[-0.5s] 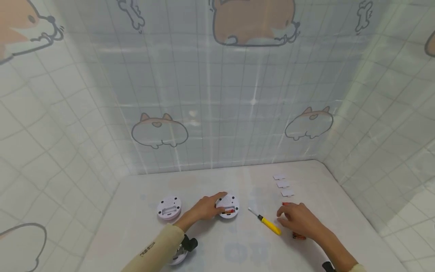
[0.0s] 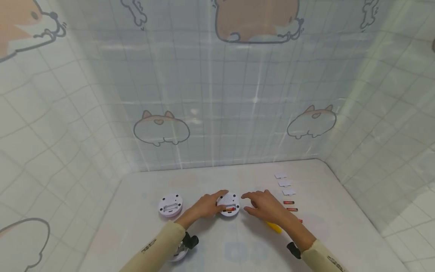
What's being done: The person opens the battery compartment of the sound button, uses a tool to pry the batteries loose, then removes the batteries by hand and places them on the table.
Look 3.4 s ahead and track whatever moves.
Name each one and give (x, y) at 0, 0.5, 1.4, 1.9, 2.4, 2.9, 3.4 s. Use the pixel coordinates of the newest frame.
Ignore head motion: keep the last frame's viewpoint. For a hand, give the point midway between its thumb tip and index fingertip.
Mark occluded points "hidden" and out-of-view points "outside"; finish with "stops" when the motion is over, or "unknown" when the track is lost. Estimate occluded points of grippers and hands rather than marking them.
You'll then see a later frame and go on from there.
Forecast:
red and black battery: (230, 209) (230, 209) (232, 209) (235, 209) (251, 212) (275, 220) (292, 239)
right hand: (238, 206) (227, 211) (225, 213) (230, 213) (246, 215) (270, 225) (288, 245)

